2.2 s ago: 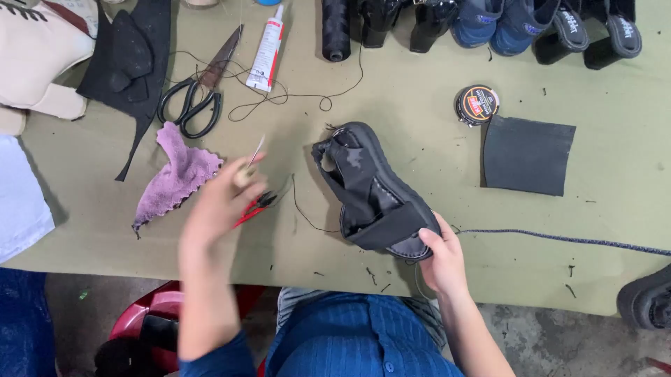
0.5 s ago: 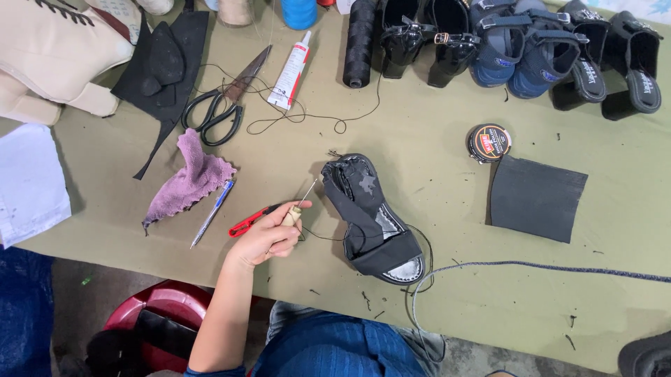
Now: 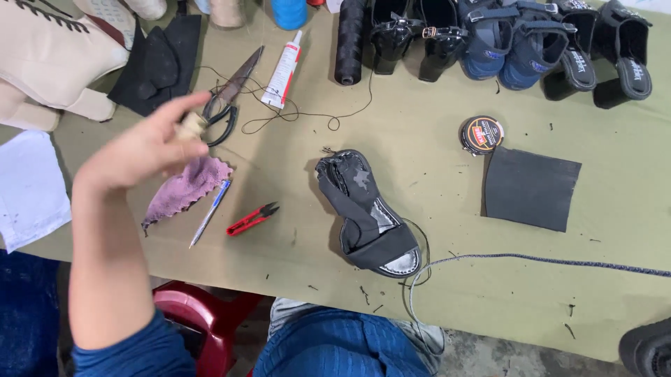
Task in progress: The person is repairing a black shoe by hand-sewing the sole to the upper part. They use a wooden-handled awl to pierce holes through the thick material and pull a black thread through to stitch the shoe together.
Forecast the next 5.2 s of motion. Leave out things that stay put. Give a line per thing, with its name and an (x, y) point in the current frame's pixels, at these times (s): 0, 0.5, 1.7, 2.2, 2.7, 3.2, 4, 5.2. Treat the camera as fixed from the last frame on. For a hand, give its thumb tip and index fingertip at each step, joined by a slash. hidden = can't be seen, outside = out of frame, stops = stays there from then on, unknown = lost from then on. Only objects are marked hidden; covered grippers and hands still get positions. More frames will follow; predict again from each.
wooden-handled awl: (193, 125) (183, 134) hidden (202, 114) (339, 203) (409, 248) (379, 262) (406, 294)
black stitching thread: (313, 221) (306, 211) (524, 156) (355, 145) (271, 170) (282, 183) (288, 185) (278, 190)
left hand: (202, 148)/(197, 96) (187, 152)/(174, 100) (281, 151)/(288, 100) (237, 154)/(246, 99) (21, 75)/(28, 82) (405, 257)/(412, 237) (380, 257)/(382, 253) (395, 290)/(406, 284)

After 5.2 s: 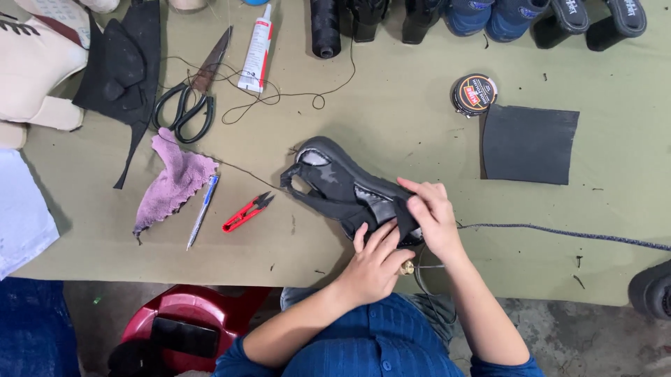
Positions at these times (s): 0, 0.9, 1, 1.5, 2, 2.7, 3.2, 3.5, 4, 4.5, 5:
black platform sandal: (353, 194) (375, 182) (378, 180) (381, 180) (370, 186) (360, 188) stops
wooden-handled awl: (410, 267) (370, 249) (370, 247) (367, 233) (349, 226) (339, 223) (344, 247) (358, 262) (362, 256) (365, 257) (363, 244)
left hand: (398, 265)/(409, 257) (374, 260)/(367, 238) (371, 259)/(367, 238) (368, 245)/(365, 222) (353, 236)/(350, 219) (344, 232)/(339, 216) (343, 263)/(333, 228) (357, 275)/(356, 252) (360, 268)/(360, 244) (362, 269)/(362, 247) (359, 254)/(357, 230)
right hand: (412, 197)/(400, 182) (414, 215)/(422, 211) (414, 216)/(423, 210) (401, 213)/(413, 204) (385, 222)/(410, 178) (390, 219)/(397, 192) (397, 226)/(398, 203) (396, 232)/(400, 207) (396, 235)/(400, 212) (396, 239)/(400, 215) (396, 231)/(397, 209)

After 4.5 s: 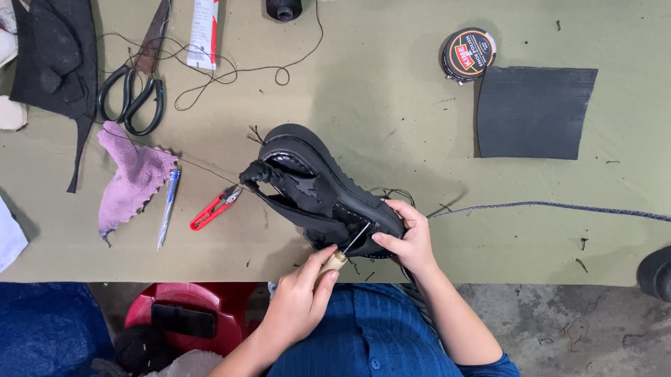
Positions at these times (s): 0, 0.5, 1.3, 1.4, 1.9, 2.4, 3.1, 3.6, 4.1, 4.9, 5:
black platform sandal: (325, 194) (324, 189) (323, 193) (324, 193) (325, 190) (325, 202) (320, 205) (329, 199) (336, 198) (341, 190) (342, 190)
wooden-handled awl: (337, 260) (332, 247) (342, 257) (343, 257) (342, 255) (342, 259) (328, 267) (334, 262) (344, 257) (350, 246) (353, 246)
left hand: (332, 274)/(334, 247) (327, 259)/(326, 230) (338, 270)/(334, 255) (338, 269)/(335, 256) (336, 264)/(335, 256) (338, 265)/(339, 256) (333, 281)/(327, 260) (339, 275)/(329, 254) (341, 259)/(340, 263) (355, 256)/(347, 239) (356, 255)/(354, 254)
right hand: (374, 234)/(379, 205) (373, 227)/(376, 200) (375, 235)/(376, 199) (375, 236)/(377, 199) (376, 234)/(377, 197) (380, 242)/(392, 216) (364, 254)/(380, 225) (373, 246)/(380, 209) (380, 240)/(383, 202) (388, 231)/(389, 193) (390, 231)/(390, 193)

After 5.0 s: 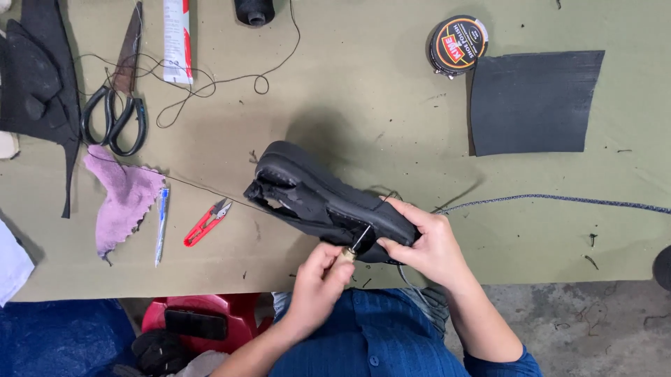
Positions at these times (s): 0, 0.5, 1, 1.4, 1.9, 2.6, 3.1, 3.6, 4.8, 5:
black platform sandal: (329, 201) (331, 200) (335, 201) (334, 205) (333, 206) (306, 234) (296, 247) (317, 215) (312, 223) (312, 223)
wooden-handled awl: (346, 256) (348, 254) (348, 253) (349, 254) (348, 254) (345, 269) (342, 275) (334, 267) (330, 263) (330, 262)
left hand: (349, 266)/(347, 264) (346, 258)/(345, 264) (354, 263)/(345, 242) (350, 262)/(348, 262) (355, 265)/(341, 246) (353, 274)/(336, 262) (350, 278)/(334, 270) (338, 284)/(332, 257) (331, 275)/(333, 260) (332, 274)/(335, 258)
right hand: (382, 242)/(379, 201) (381, 240)/(378, 202) (387, 245)/(380, 206) (386, 248)/(379, 207) (387, 250)/(376, 210) (371, 279)/(376, 247) (363, 292)/(369, 263) (361, 268)/(372, 228) (355, 264)/(351, 236) (355, 264)/(350, 234)

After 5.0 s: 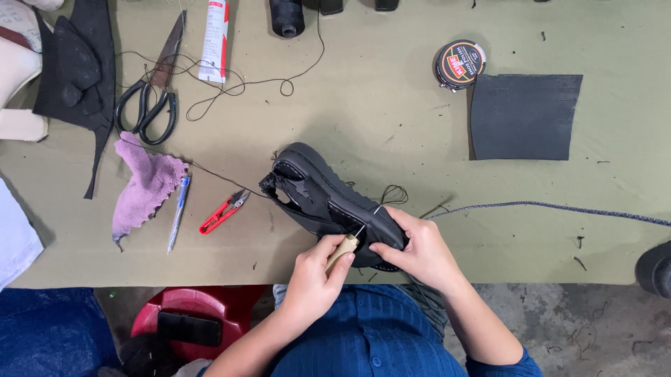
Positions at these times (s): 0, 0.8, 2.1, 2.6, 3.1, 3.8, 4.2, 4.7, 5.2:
black platform sandal: (333, 206) (320, 203) (321, 198) stops
wooden-handled awl: (347, 245) (323, 242) (334, 233) stops
black stitching thread: (225, 179) (225, 179) (350, 190) (363, 184) (355, 167) (353, 177) (357, 183) (349, 192) (348, 194)
left hand: (349, 255)/(351, 243) (323, 251)/(323, 238) (336, 241)/(335, 230) stops
right hand: (372, 245)/(367, 218) (397, 196)/(400, 158) (365, 173)/(364, 166) (405, 152)/(398, 153) (384, 153)/(375, 148) (357, 177)/(359, 171) (364, 189)/(369, 179) (359, 195)/(365, 187) (363, 188)/(359, 182)

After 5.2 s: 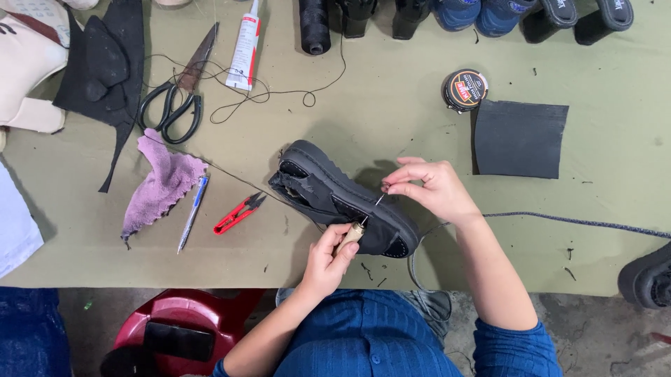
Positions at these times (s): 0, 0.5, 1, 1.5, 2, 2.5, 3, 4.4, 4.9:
black stitching thread: (385, 188) (401, 178) (405, 172) (388, 183) (393, 186) (385, 193) (387, 187) (408, 181) (408, 181)
right hand: (387, 190)/(383, 184) (423, 161)/(423, 168) (433, 149)/(428, 155) (394, 179)/(387, 179) (397, 189)/(396, 176) (392, 192)/(390, 188) (392, 189)/(390, 185) (627, 263)/(669, 277) unknown

